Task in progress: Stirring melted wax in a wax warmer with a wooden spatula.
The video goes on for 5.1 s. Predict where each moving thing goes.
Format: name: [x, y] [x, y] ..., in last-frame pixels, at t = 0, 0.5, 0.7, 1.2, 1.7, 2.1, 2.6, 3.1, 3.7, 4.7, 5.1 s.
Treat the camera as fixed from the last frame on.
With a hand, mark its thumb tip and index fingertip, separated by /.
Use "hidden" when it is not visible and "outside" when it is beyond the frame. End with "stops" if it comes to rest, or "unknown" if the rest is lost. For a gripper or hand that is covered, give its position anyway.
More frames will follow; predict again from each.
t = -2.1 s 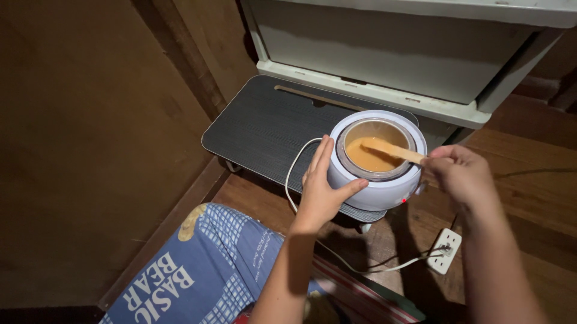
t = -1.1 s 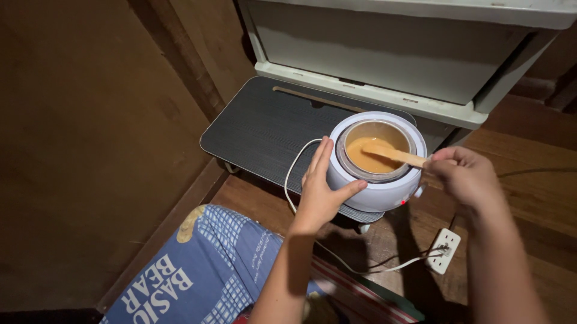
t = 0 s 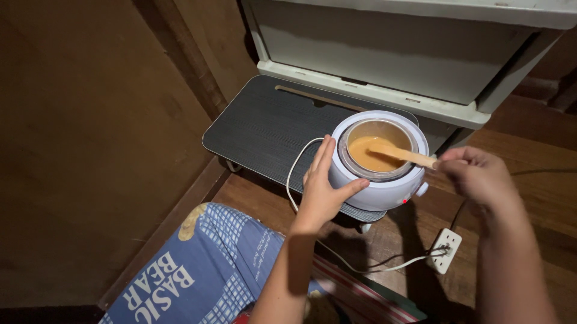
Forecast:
wooden spatula: [406, 155] [398, 155] [398, 156] [406, 156] [410, 157] [415, 158] [421, 158] [429, 160] [439, 163] [449, 151] [426, 148]
right hand: [442, 166]/[442, 161] [431, 164]/[432, 162] [432, 165]/[433, 161] [442, 165]/[442, 161] [447, 166]/[448, 161] [453, 165]/[454, 161] [461, 167]/[463, 163] [471, 167]/[472, 164] [486, 169]/[486, 168] [471, 154]/[470, 147] [454, 140]/[454, 147]

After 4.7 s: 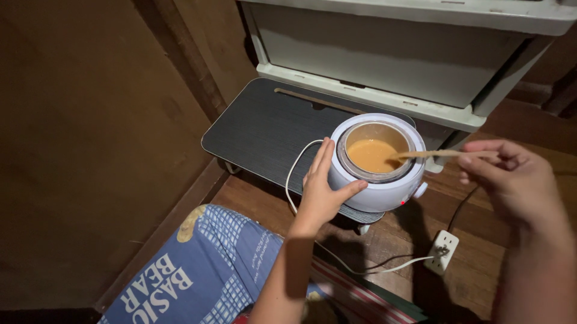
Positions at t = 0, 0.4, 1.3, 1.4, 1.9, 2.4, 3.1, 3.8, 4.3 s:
wooden spatula: [446, 154] [424, 150] [400, 157] [402, 156] [400, 158] [406, 159] [417, 157] [413, 160] [404, 160]
right hand: [469, 157]/[467, 150] [452, 143]/[452, 150] [421, 153]/[419, 164] [424, 153]/[425, 168] [422, 155]/[422, 168] [429, 155]/[430, 170] [438, 155]/[442, 173] [435, 156]/[440, 172] [426, 157]/[429, 171]

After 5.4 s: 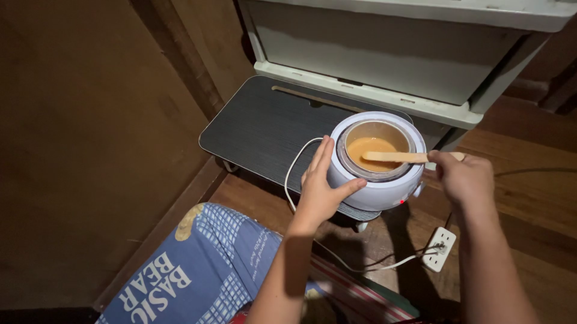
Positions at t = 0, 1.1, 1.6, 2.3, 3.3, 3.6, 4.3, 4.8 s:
wooden spatula: [412, 157] [419, 156] [423, 157] [429, 157] [445, 157] [453, 159] [462, 159] [470, 153]
right hand: [433, 154]/[437, 170] [441, 153]/[444, 169] [444, 154]/[448, 169] [451, 153]/[455, 168] [470, 156]/[474, 169] [478, 156]/[485, 170] [489, 155]/[494, 167] [502, 147]/[497, 156]

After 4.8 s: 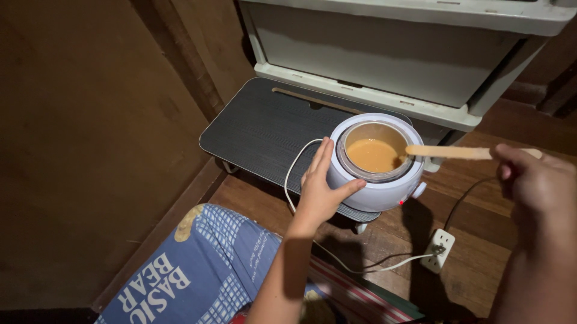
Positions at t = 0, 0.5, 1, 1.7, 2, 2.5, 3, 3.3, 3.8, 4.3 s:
wooden spatula: [471, 153] [444, 145] [426, 153] [408, 156] [394, 166] [386, 158] [394, 160] [393, 151] [388, 157] [398, 161]
right hand: [503, 148]/[498, 156] [492, 140]/[467, 166] [451, 154]/[444, 148] [442, 159]/[439, 142] [429, 174]/[422, 163] [411, 174]/[410, 165] [419, 177]/[418, 170] [408, 169]/[403, 165] [406, 167]/[409, 162] [416, 171]/[422, 167]

